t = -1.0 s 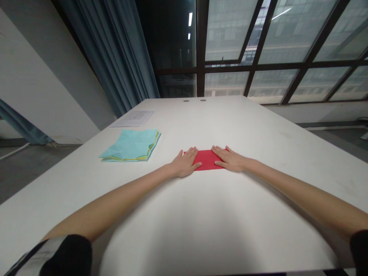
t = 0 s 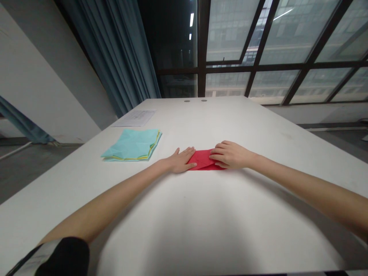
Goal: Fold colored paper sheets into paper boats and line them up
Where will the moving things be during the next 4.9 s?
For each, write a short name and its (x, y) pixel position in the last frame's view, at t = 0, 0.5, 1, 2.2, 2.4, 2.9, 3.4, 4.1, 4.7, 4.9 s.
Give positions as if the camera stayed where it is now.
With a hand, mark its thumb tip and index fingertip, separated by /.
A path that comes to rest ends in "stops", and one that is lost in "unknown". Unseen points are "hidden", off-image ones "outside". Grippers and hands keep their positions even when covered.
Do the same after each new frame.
red paper sheet: (207, 160) (208, 157) (208, 155) (207, 154) (208, 153) (210, 160) (208, 158) (208, 157) (210, 160) (211, 156)
left hand: (197, 165)/(197, 150) (193, 139)/(185, 130) (194, 158)/(190, 150) (190, 148)/(189, 146) (189, 149)/(189, 147) (183, 154)/(191, 155) (206, 156)/(204, 147) unknown
right hand: (215, 164)/(211, 160) (216, 135)/(214, 137) (225, 148)/(227, 150) (225, 155)/(222, 140) (224, 154)/(221, 141) (231, 151)/(225, 153) (208, 156)/(204, 147) (223, 165)/(216, 150) (225, 153)/(223, 154) (225, 141)/(226, 142)

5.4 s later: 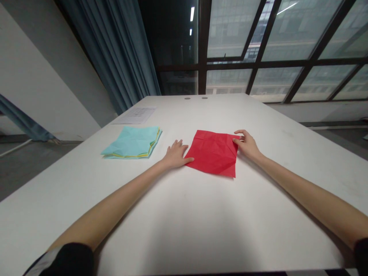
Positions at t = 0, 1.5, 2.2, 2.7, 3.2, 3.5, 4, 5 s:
red paper sheet: (214, 153) (213, 160) (211, 159) (212, 160) (211, 160) (211, 162) (212, 150) (214, 154)
left hand: (194, 158)/(188, 146) (181, 151)/(188, 152) (212, 162)/(207, 149) (204, 168)/(196, 148) (204, 170)/(196, 148) (203, 163)/(197, 147) (201, 153)/(200, 144) (192, 155)/(191, 148)
right hand: (233, 140)/(233, 136) (236, 151)/(233, 153) (212, 165)/(208, 150) (223, 169)/(218, 149) (223, 170)/(214, 160) (220, 166)/(217, 167) (220, 135)/(221, 138) (231, 150)/(230, 146)

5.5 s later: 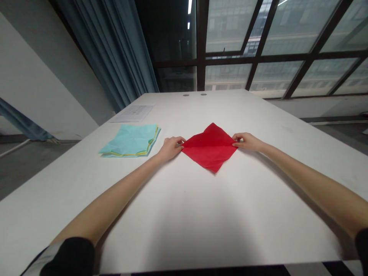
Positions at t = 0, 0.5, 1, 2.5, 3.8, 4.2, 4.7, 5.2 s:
red paper sheet: (212, 148) (211, 152) (209, 154) (206, 155) (207, 140) (208, 140) (208, 140) (205, 157)
left hand: (182, 147)/(186, 143) (192, 149)/(194, 143) (208, 158)/(203, 144) (194, 164)/(187, 146) (188, 141)/(186, 129) (189, 139)/(191, 131) (189, 137)/(190, 130) (195, 143)/(201, 132)
right hand: (233, 145)/(233, 145) (228, 145)/(221, 143) (210, 161)/(203, 144) (221, 159)/(220, 160) (221, 135)/(226, 121) (223, 133)/(221, 127) (224, 130)/(222, 126) (224, 132)/(218, 132)

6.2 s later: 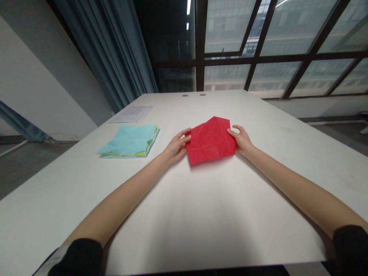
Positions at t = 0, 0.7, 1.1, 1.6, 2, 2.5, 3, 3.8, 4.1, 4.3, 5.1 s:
red paper sheet: (212, 141) (204, 139) (203, 140) (207, 145) (209, 151) (204, 144) (209, 146) (208, 150) stops
left hand: (191, 136)/(192, 130) (189, 137)/(190, 128) (192, 136)/(192, 130) (198, 137)/(195, 137) (205, 142)/(203, 136) (194, 137)/(192, 137) (197, 148)/(198, 144) (209, 155)/(204, 151) (198, 150)/(199, 150) (196, 149)/(196, 148) (194, 150)/(194, 151)
right hand: (227, 130)/(232, 126) (220, 134)/(219, 129) (218, 135)/(216, 135) (219, 133)/(218, 134) (213, 138)/(214, 137) (217, 133)/(212, 132) (215, 143)/(215, 131) (212, 151)/(210, 150) (216, 149)/(213, 149) (217, 148)/(214, 146) (222, 149)/(217, 150)

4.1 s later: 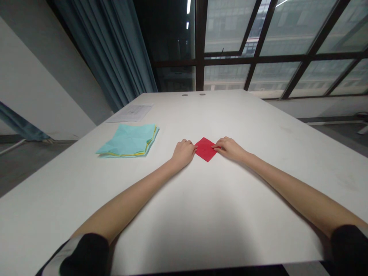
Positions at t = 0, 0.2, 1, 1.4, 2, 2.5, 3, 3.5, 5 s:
red paper sheet: (206, 150) (205, 149) (207, 149) (207, 149) (206, 149) (206, 149) (207, 150) (206, 149) (216, 130)
left hand: (197, 149)/(198, 150) (195, 148)/(194, 148) (193, 150)/(193, 151) (203, 152)/(202, 149) (196, 150)/(193, 149) (194, 150)/(194, 149) (196, 154)/(200, 155) (197, 150)/(194, 151) (197, 143)/(195, 139)
right hand: (215, 149)/(212, 149) (216, 148)/(212, 146) (220, 149)/(216, 150) (209, 154)/(208, 150) (212, 156)/(211, 148) (212, 156)/(211, 148) (215, 156)/(205, 152) (218, 159)/(208, 160) (221, 137)/(220, 135)

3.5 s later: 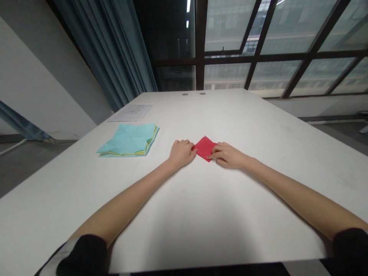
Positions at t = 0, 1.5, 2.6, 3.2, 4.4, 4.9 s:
red paper sheet: (205, 149) (215, 129) (208, 149) stops
left hand: (196, 150)/(194, 150) (197, 142)/(194, 138) (199, 151)/(197, 143) (200, 150)/(198, 151) (195, 149)/(197, 148) (197, 153)/(203, 153)
right hand: (218, 159)/(208, 160) (221, 136)/(220, 135) (217, 148)/(216, 144) (217, 150)/(213, 152) (213, 155)/(211, 148) (215, 156)/(208, 154)

